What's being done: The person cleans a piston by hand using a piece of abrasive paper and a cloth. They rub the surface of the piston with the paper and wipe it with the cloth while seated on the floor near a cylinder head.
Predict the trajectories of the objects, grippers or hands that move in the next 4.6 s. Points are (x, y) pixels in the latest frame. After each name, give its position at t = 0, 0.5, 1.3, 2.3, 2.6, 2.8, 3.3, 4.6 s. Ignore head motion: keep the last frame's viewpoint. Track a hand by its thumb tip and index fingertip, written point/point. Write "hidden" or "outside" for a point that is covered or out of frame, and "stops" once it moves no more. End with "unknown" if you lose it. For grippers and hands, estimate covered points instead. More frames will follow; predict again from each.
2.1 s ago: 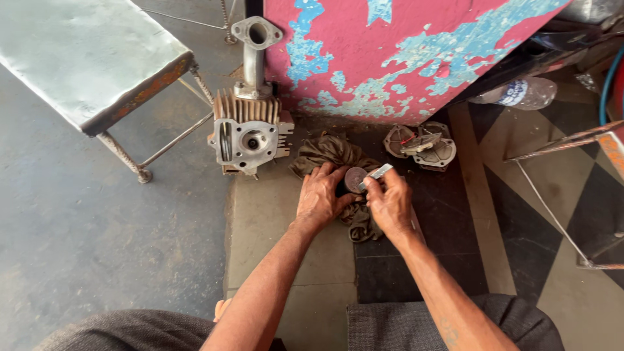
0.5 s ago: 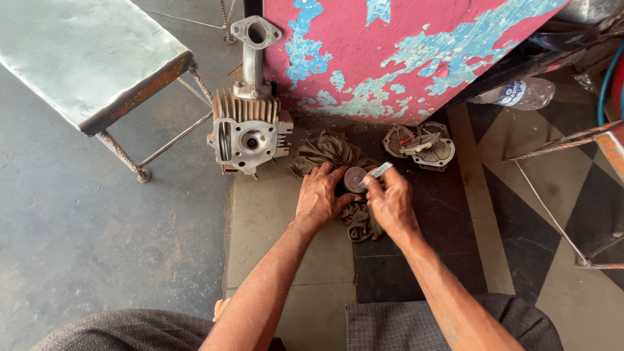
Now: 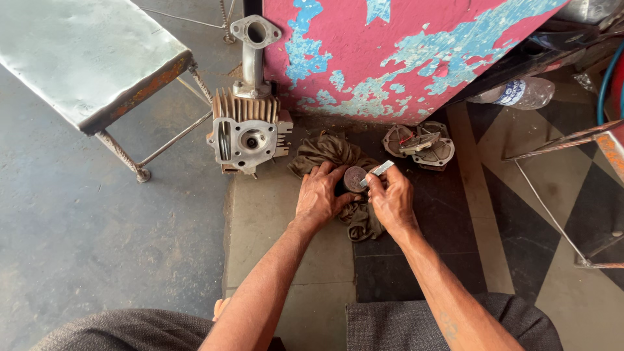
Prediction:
flat grey abrasive scraper strip: (378, 172) (381, 172) (371, 167) (374, 162) (371, 163) (374, 160) (375, 159) (368, 158)
right hand: (369, 177)/(369, 179) (368, 174)/(371, 176) (363, 175)/(369, 176) (364, 167)/(367, 170) (362, 169)/(366, 170) (365, 165)/(369, 167) (367, 163)/(371, 168) (361, 165)/(366, 164)

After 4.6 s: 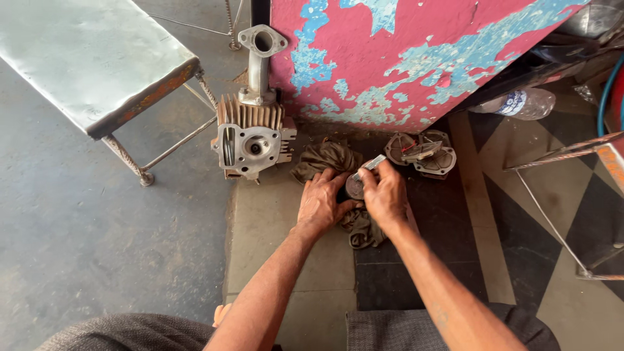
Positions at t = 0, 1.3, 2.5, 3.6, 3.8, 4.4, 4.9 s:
flat grey abrasive scraper strip: (371, 166) (372, 161) (387, 164) (382, 166) (381, 173) stops
right hand: (363, 172)/(368, 171) (362, 166)/(364, 166) (378, 170)/(377, 169) (375, 173)/(376, 173) (373, 181)/(374, 182) stops

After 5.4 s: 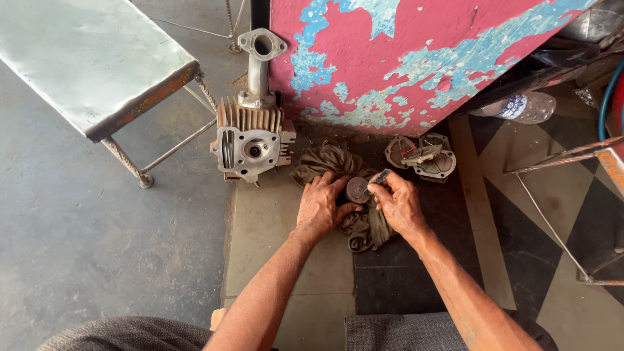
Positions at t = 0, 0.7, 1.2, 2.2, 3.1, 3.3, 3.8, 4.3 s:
flat grey abrasive scraper strip: (378, 180) (375, 168) (375, 172) (382, 168) (379, 188) (385, 185) (381, 185) (377, 186)

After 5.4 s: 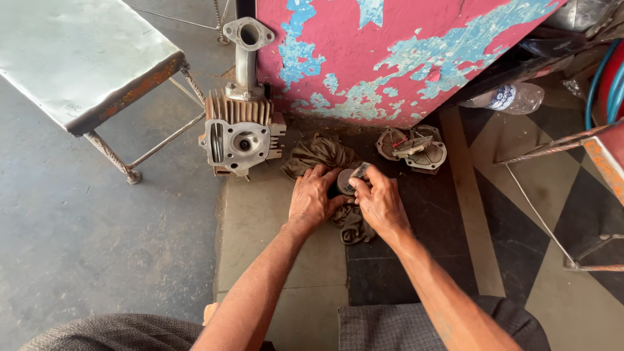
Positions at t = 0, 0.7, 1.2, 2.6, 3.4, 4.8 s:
round metal piston: (346, 181) (344, 173) (332, 168) (349, 208) stops
flat grey abrasive scraper strip: (359, 173) (397, 216) (392, 216) (379, 200) stops
left hand: (347, 201)/(341, 168) (350, 190)/(335, 160) (331, 186)/(325, 153) (351, 232)/(348, 193) stops
right hand: (353, 182)/(356, 183) (389, 218)/(388, 219) (383, 217)/(382, 218) (375, 202)/(372, 204) (369, 203)/(369, 206) (378, 199)/(375, 202)

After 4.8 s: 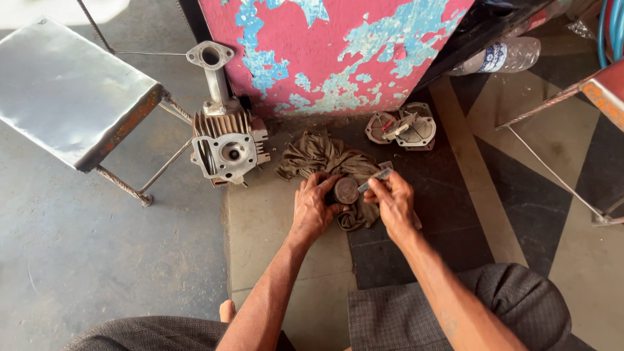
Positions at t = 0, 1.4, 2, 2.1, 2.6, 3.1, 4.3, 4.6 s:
round metal piston: (346, 191) (345, 189) (345, 189) (344, 189) (345, 189) (345, 189) (341, 187) (337, 180)
flat grey abrasive scraper strip: (375, 179) (380, 181) (375, 177) (370, 175) (369, 171) (361, 164) (347, 177) (389, 184)
left hand: (347, 212)/(340, 176) (348, 211)/(338, 174) (347, 211)/(339, 174) (348, 212)/(339, 175) (345, 210)/(338, 175) (346, 211)/(338, 176) (344, 206)/(338, 172) (348, 196)/(327, 172)
right hand: (372, 179)/(370, 182) (375, 180)/(377, 181) (368, 173)/(371, 176) (361, 173)/(365, 176) (359, 171)/(363, 172) (354, 166)/(355, 168) (343, 187)/(345, 186) (381, 185)/(384, 187)

